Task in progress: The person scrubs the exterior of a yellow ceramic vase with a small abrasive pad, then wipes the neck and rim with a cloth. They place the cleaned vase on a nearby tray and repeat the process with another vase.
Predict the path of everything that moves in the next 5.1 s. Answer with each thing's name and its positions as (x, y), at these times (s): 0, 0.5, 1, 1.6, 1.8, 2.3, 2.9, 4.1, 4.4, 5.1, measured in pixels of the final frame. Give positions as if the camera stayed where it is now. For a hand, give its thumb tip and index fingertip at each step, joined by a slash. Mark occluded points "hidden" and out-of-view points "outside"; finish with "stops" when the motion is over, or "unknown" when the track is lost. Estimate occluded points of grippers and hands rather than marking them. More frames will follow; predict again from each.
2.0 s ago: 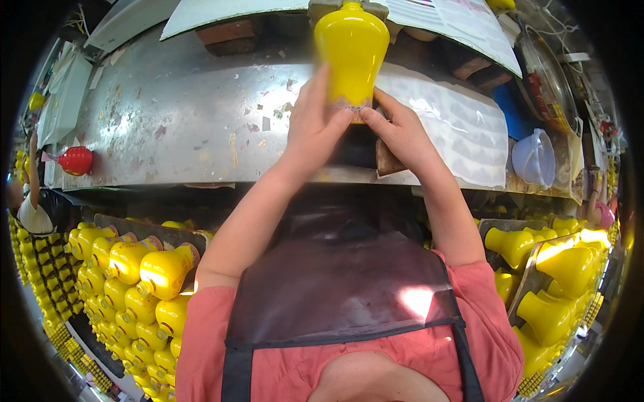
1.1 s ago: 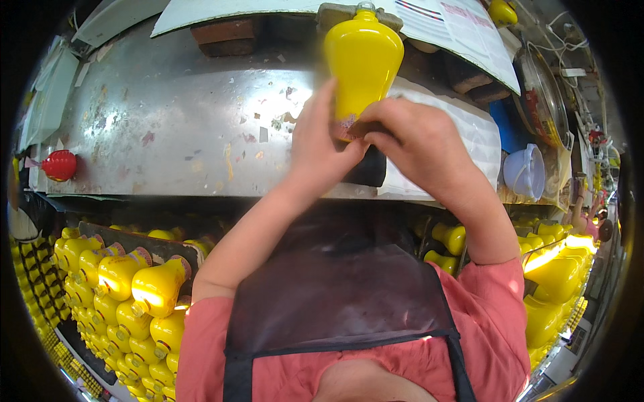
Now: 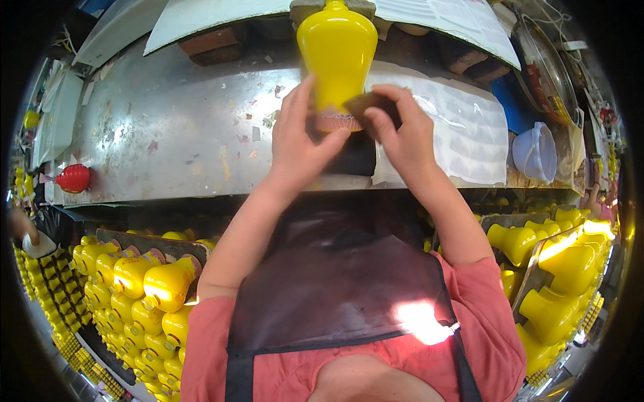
flat brown scraper pad: (368, 108) (371, 108) (368, 126) (346, 110) (363, 110) (377, 142) (379, 133) (344, 99) (360, 80) (370, 84)
left hand: (344, 132)/(313, 77) (342, 123)/(329, 70) (343, 124)/(322, 67) (343, 129)/(329, 74) (344, 124)/(323, 66) (339, 123)/(329, 70) (332, 121)/(321, 70) (345, 122)/(322, 66) (342, 126)/(313, 67) (339, 122)/(307, 62)
right hand: (371, 106)/(378, 83) (370, 112)/(376, 93) (368, 120)/(375, 100) (363, 103)/(359, 85) (363, 110)/(362, 88) (374, 121)/(383, 110) (377, 117)/(383, 108) (349, 107)/(350, 92) (367, 80)/(369, 69) (375, 77)/(376, 55)

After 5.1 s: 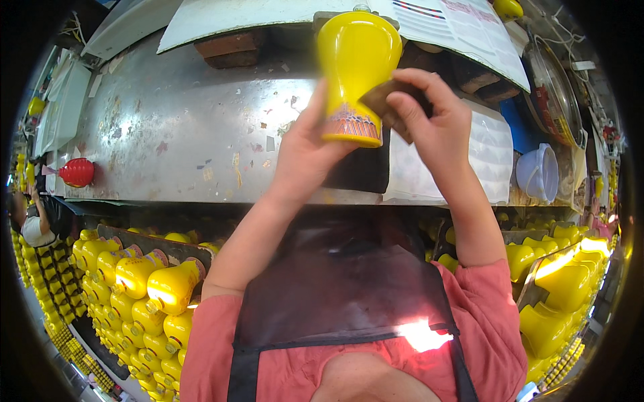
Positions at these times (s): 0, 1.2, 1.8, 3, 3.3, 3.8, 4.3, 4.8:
yellow ceramic vase: (357, 72) (359, 77) (345, 69) (345, 69) (346, 69) (359, 74) stops
flat brown scraper pad: (390, 106) (384, 134) (402, 119) (377, 100) (376, 109) (408, 139) (347, 164) (388, 110)
left hand: (357, 140)/(327, 76) (352, 136)/(337, 80) (317, 120)/(334, 93) (330, 119)/(329, 90) (322, 124)/(338, 103) (358, 139)/(330, 86) (344, 139)/(342, 98) (362, 122)/(321, 68)
right hand: (395, 98)/(398, 76) (388, 130)/(392, 113) (403, 112)/(414, 87) (381, 94)/(382, 66) (377, 105)/(387, 82) (401, 146)/(415, 134) (367, 164)/(354, 156) (386, 115)/(396, 95)

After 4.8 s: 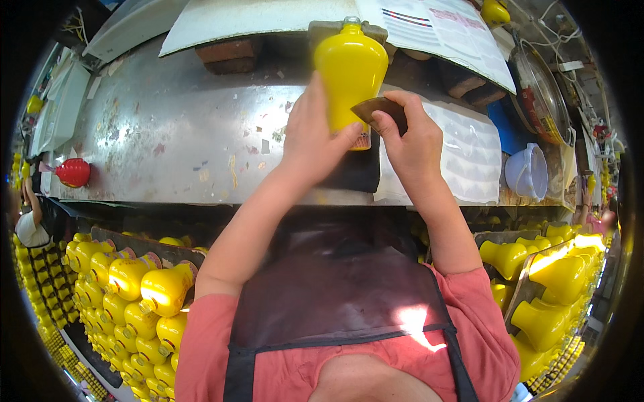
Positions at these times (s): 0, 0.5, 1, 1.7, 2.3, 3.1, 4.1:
yellow ceramic vase: (351, 81) (348, 84) (340, 88) (338, 96) (334, 95) (348, 85) (352, 84)
flat brown scraper pad: (378, 113) (370, 127) (398, 98) (447, 44) (474, 85) (473, 100) hidden
pink decal label with characters: hidden (454, 18) (454, 18) (444, 18) (452, 33) (458, 53) (366, 73)
left hand: (354, 125)/(315, 74) (341, 115)/(324, 78) (340, 96)/(297, 55) (338, 115)/(307, 72) (333, 112)/(304, 70) (335, 76)/(314, 53) (359, 66)/(330, 33)
right hand: (377, 117)/(386, 98) (365, 126)/(379, 104) (400, 95)/(401, 83) (454, 24)/(453, 21) (477, 56)/(467, 47) (464, 62)/(463, 62) (363, 135)/(352, 115)

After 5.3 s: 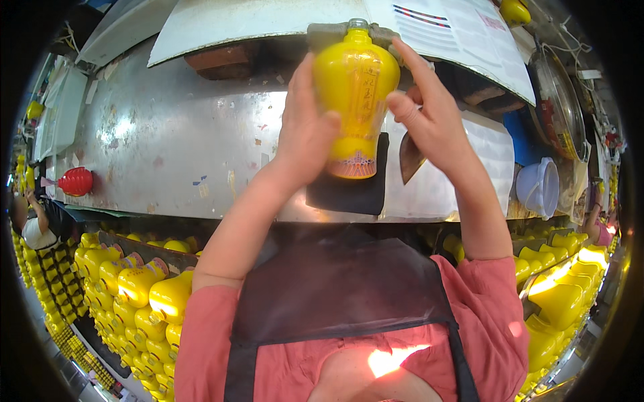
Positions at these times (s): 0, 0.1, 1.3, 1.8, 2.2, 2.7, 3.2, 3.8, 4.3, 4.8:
flat brown scraper pad: (411, 154) (395, 158) (394, 151) (387, 167) (390, 169) (403, 176) (383, 178) (383, 178) (370, 109) (389, 99)
left hand: (345, 117)/(309, 59) (343, 122)/(311, 67) (362, 110)/(337, 48) (348, 123)/(315, 64) (347, 125)/(315, 66) (344, 119)/(315, 64) (346, 112)/(312, 61) (350, 118)/(314, 66) (360, 132)/(314, 68) (323, 118)/(314, 74)
right hand: (380, 103)/(391, 48) (371, 124)/(398, 59) (375, 94)/(379, 44) (370, 120)/(403, 72) (370, 123)/(402, 75) (375, 124)/(393, 77) (367, 116)/(391, 76) (367, 118)/(390, 78) (381, 104)/(379, 81) (373, 161)/(370, 145)

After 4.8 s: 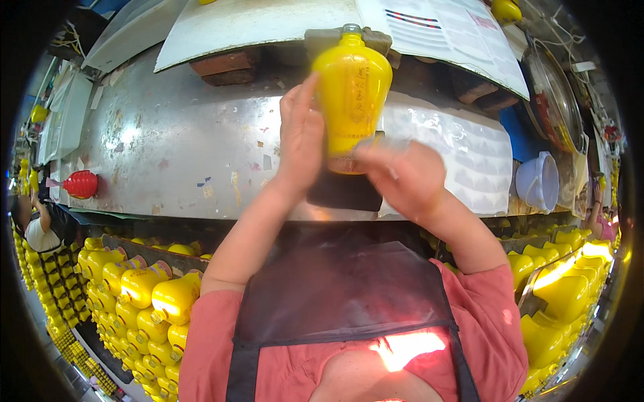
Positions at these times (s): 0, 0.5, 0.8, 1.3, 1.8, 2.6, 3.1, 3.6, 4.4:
flat brown scraper pad: (384, 97) (400, 89) (373, 149) (369, 83) (387, 125) (392, 142) (412, 122) (402, 128) (415, 131)
left hand: (322, 119)/(313, 77) (338, 125)/(310, 75) (338, 124)/(310, 74) (349, 96)/(318, 49) (339, 54)/(342, 50) (337, 52)/(344, 52) (342, 59)/(345, 51) (335, 66)/(342, 53) (342, 77)/(338, 51)
right hand: (371, 158)/(367, 141) (402, 102)/(408, 95) (385, 158)/(386, 156) (384, 77)/(386, 53) (369, 82)/(369, 51) (363, 103)/(371, 53) (376, 63)/(370, 56) (383, 79)/(370, 56) (375, 95)/(360, 57)

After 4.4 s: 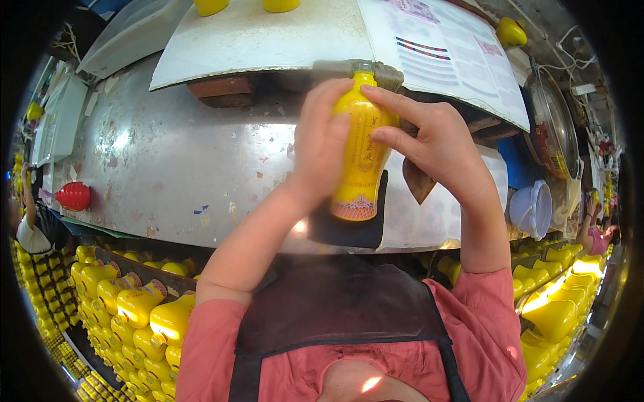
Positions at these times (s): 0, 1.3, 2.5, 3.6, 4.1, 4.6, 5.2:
flat brown scraper pad: (419, 175) (425, 165) (390, 181) (391, 209) (389, 205) (381, 159) (388, 91)
pink decal label with characters: (368, 140) (368, 140) (369, 136) (358, 130) (361, 128) (357, 124) (372, 140)
left hand: (349, 116)/(346, 85) (345, 99)/(347, 85) (352, 144)/(323, 91) (340, 168)/(312, 114) (344, 159)/(313, 112) (346, 150)/(310, 100) (373, 122)/(341, 80)
right hand: (381, 136)/(369, 93) (405, 100)/(392, 84) (401, 178)/(394, 158) (368, 168)/(399, 108) (376, 158)/(401, 108) (387, 149)/(398, 129) (394, 82)/(397, 62)

